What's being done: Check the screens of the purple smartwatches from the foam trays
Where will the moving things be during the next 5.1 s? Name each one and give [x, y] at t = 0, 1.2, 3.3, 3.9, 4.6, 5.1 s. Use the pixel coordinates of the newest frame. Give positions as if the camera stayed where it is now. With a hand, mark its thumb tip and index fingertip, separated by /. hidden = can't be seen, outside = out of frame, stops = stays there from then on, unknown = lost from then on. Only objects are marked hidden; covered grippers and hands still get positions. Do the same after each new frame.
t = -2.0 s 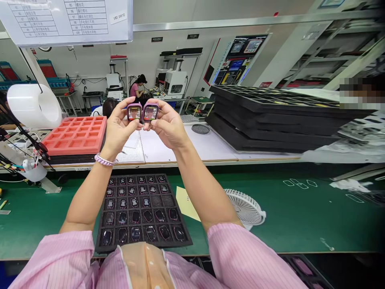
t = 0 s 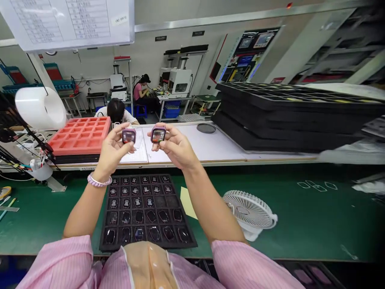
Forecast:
purple smartwatch: [129, 136] [144, 168] [136, 172] [147, 185] [149, 188] [147, 189]
purple smartwatch: [158, 135] [159, 170] [179, 173] [159, 186] [160, 188] [160, 191]
left hand: [136, 144]/[129, 124] [149, 172]/[145, 160] [135, 175]/[138, 163] [153, 191]/[148, 177] [150, 189]/[149, 179] [152, 188]/[149, 182]
right hand: [157, 144]/[155, 126] [159, 172]/[156, 162] [179, 178]/[171, 172] [156, 191]/[157, 179] [156, 191]/[157, 182] [157, 188]/[156, 184]

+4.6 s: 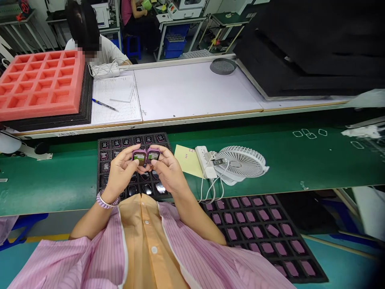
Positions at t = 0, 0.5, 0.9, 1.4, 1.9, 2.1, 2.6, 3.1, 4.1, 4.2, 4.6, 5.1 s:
purple smartwatch: [140, 157] [137, 159] [137, 158] [138, 156] [138, 155] [137, 157] [134, 157] [135, 156] [132, 159] [132, 159] [134, 162] [137, 156]
left hand: [141, 159]/[140, 145] [143, 159]/[139, 149] [143, 160]/[140, 148] [143, 161]/[139, 145] [143, 163]/[139, 144] [143, 161]/[138, 146] [142, 159]/[137, 148] [142, 161]/[135, 144] [141, 156]/[133, 153] [139, 155]/[132, 153] [133, 151]/[135, 154] [140, 159]/[137, 146]

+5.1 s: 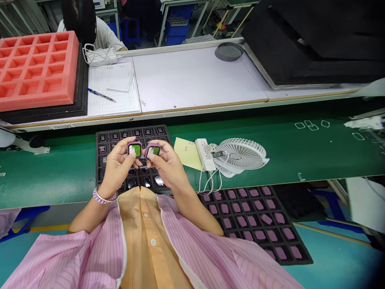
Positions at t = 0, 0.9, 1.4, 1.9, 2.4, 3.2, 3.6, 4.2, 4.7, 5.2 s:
purple smartwatch: [135, 149] [139, 151] [139, 159] [137, 154] [137, 153] [147, 151] [155, 151] [153, 155] [153, 155] hidden
purple smartwatch: [153, 151] [155, 151] [154, 158] [154, 152] [154, 153] [167, 150] [168, 150] [165, 154] [165, 154] hidden
purple smartwatch: [102, 173] [102, 173] [102, 173] [102, 173] [102, 173] [102, 173] [102, 173] [103, 177] [100, 170] [118, 145]
purple smartwatch: hidden hidden hidden hidden hidden hidden [118, 171] [119, 174] [122, 171] [136, 147]
left hand: [138, 152]/[135, 138] [142, 154]/[138, 140] [140, 150]/[139, 152] [133, 146]/[136, 145] [134, 147]/[137, 144] [151, 158]/[149, 147] [157, 158]/[156, 148] [105, 176]/[99, 174] [107, 169]/[104, 168] [128, 149]/[123, 136]
right hand: [147, 154]/[150, 144] [146, 155]/[152, 144] [154, 148]/[153, 151] [147, 156]/[151, 145] [150, 154]/[152, 145] [163, 157]/[165, 145] [166, 157]/[164, 147] [122, 177]/[120, 172] [121, 174]/[120, 171] [139, 151]/[134, 137]

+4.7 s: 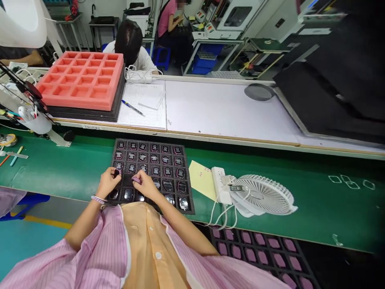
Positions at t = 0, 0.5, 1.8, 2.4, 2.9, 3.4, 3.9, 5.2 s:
purple smartwatch: [116, 173] [146, 153] [160, 151] [157, 151] [159, 151] stops
purple smartwatch: [137, 179] [164, 159] [190, 160] [188, 160] [189, 160] [188, 161] [186, 161] [180, 157]
left hand: [123, 173]/[119, 171] [156, 159]/[152, 146] [168, 157]/[166, 137] [165, 156]/[164, 137] [167, 157]/[164, 137] [169, 157]/[165, 138] [167, 157]/[163, 138] [161, 154]/[157, 139]
right hand: [134, 181]/[133, 178] [166, 164]/[161, 150] [198, 164]/[182, 146] [197, 164]/[182, 149] [197, 165]/[183, 149] [195, 166]/[182, 149] [193, 165]/[182, 150] [177, 160]/[177, 147]

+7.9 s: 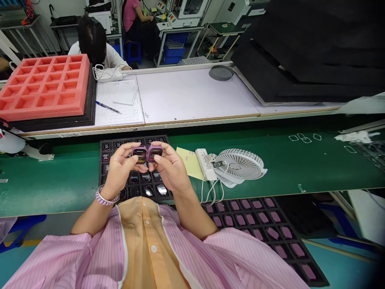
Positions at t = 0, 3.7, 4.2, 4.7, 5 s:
purple smartwatch: [140, 156] hidden hidden hidden [135, 149]
purple smartwatch: [155, 154] hidden hidden [218, 162] [155, 149]

